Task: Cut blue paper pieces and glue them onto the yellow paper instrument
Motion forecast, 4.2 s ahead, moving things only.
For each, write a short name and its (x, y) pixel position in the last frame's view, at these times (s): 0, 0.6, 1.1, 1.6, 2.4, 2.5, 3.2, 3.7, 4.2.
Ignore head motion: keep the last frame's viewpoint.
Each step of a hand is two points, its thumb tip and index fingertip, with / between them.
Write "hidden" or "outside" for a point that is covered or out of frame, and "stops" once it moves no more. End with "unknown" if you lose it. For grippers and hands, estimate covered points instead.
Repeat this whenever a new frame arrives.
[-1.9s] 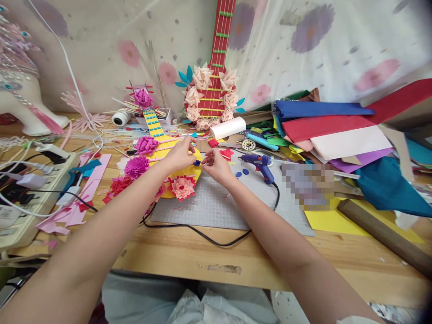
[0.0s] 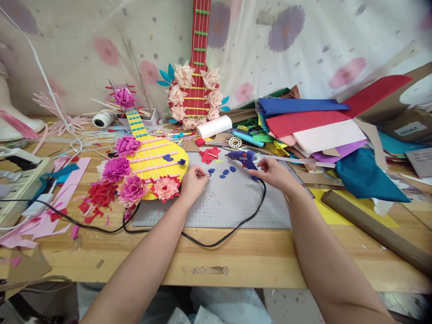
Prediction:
blue hot glue gun: (245, 158) (243, 169) (239, 172) (238, 172) (238, 171) (238, 172) (247, 159) stops
small blue paper petal: (207, 175) (208, 175) (208, 175) (208, 176) (208, 175) (208, 175) (207, 173) (208, 168) (205, 165)
right hand: (246, 171)/(255, 170) (236, 175)/(237, 178) (231, 180)/(228, 176) (231, 180)/(227, 175) (231, 180)/(228, 176) (231, 180)/(228, 176) (238, 162)/(245, 166) (228, 175)/(235, 176) (206, 168)/(207, 169)

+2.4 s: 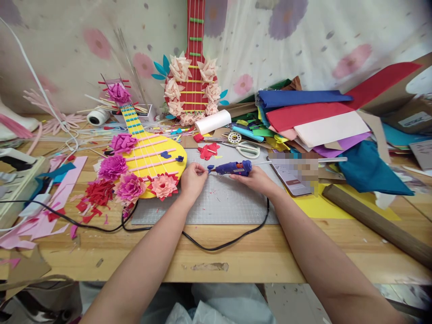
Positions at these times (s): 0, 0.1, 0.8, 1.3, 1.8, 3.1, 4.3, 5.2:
blue hot glue gun: (238, 167) (238, 168) (247, 155) stops
small blue paper petal: (207, 172) (207, 172) (206, 170) (207, 165) (204, 162) (206, 165) (184, 162) (183, 160)
left hand: (207, 172)/(204, 171) (207, 172)/(204, 171) (207, 170)/(204, 168) (207, 166)/(197, 167) (204, 164)/(197, 166) (208, 167)/(198, 166) (171, 158)/(165, 148) (181, 163)/(183, 145)
right hand: (230, 176)/(227, 172) (230, 177)/(227, 173) (237, 158)/(245, 162) (227, 171)/(234, 173) (204, 165)/(206, 166) (207, 164)/(210, 166) (185, 164)/(192, 160) (190, 156)/(191, 157)

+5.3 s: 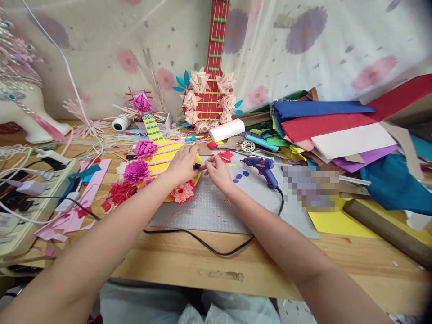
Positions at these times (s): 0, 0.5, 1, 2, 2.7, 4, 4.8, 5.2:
left hand: (196, 169)/(201, 151) (194, 167)/(205, 152) (212, 145)/(216, 143) (224, 184)/(226, 179) (222, 184)/(226, 178) (231, 180)/(222, 174) (230, 180)/(232, 179) (233, 177)/(220, 172)
right hand: (206, 163)/(207, 164) (206, 162)/(207, 163) (231, 170)/(230, 172) (236, 180)/(236, 177) (241, 182)/(233, 173) (234, 177)/(236, 171) (235, 181)/(235, 172) (233, 176)/(236, 169)

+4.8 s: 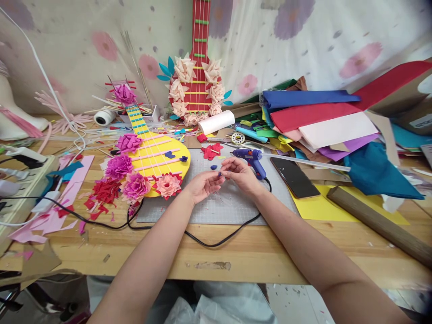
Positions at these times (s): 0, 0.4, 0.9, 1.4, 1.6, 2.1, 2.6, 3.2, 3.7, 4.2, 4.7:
blue hot glue gun: (250, 156) (250, 156) (250, 156) (251, 156) (253, 154) (244, 165) (241, 165) (242, 164) (241, 166) (257, 152) (250, 153)
small blue paper petal: (220, 175) (219, 171) (216, 171) (213, 169) (212, 169) (212, 168) (212, 168) (212, 168) (212, 169) (212, 168) (210, 163)
left hand: (218, 173)/(220, 172) (220, 169)/(208, 165) (217, 170)/(205, 167) (213, 170)/(203, 168) (212, 170)/(202, 168) (210, 169)/(200, 168) (209, 169)/(200, 168) (211, 170)/(201, 169) (211, 169)/(201, 169) (212, 167)/(200, 168) (210, 166)/(203, 164)
right hand: (222, 173)/(222, 164) (220, 168)/(224, 162) (223, 169)/(229, 165) (246, 163)/(253, 163) (243, 160)/(249, 164) (236, 173)/(239, 174) (234, 174)/(238, 175) (235, 172)/(238, 175) (236, 175)/(237, 176) (247, 157)/(251, 162) (245, 167)/(258, 170)

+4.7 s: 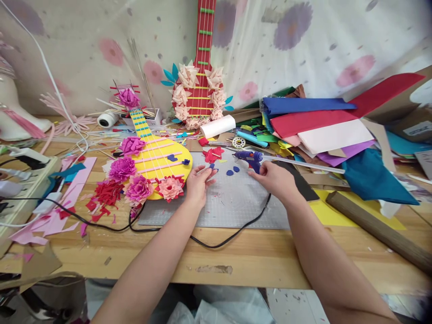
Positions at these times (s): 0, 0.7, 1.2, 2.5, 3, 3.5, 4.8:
small blue paper petal: (212, 167) (207, 165) (211, 158) (191, 161) (191, 162) (189, 163) hidden
left hand: (212, 169)/(205, 167) (207, 168)/(203, 164) (209, 167)/(202, 163) (163, 152)/(160, 142) (162, 151)/(159, 143) (163, 151)/(161, 142) (211, 179)/(217, 168)
right hand: (246, 171)/(259, 174) (208, 168)/(211, 165) (210, 159)/(214, 158) (189, 166)/(192, 159) (195, 166)/(194, 158) (192, 166)/(192, 157) (234, 168)/(231, 171)

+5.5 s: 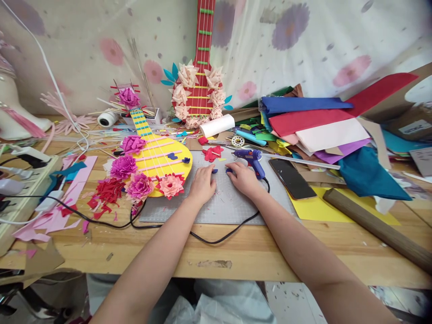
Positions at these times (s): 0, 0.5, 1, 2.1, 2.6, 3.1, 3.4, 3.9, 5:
small blue paper petal: hidden hidden hidden (176, 152) (220, 176) (218, 173) stops
left hand: (213, 180)/(217, 165) (206, 159)/(210, 149) (173, 157)/(171, 156) (175, 152)/(175, 151) (223, 179)/(216, 172) (220, 178)/(215, 172) (214, 173)/(206, 167) (215, 169)/(207, 163) (219, 172)/(211, 167)
right hand: (229, 172)/(225, 167) (231, 169)/(226, 164) (231, 168)/(227, 167) (231, 170)/(227, 169) (223, 171)/(222, 168) (220, 174)/(220, 169) (224, 172)/(224, 167) (217, 172)/(221, 165) (218, 171)/(223, 164)

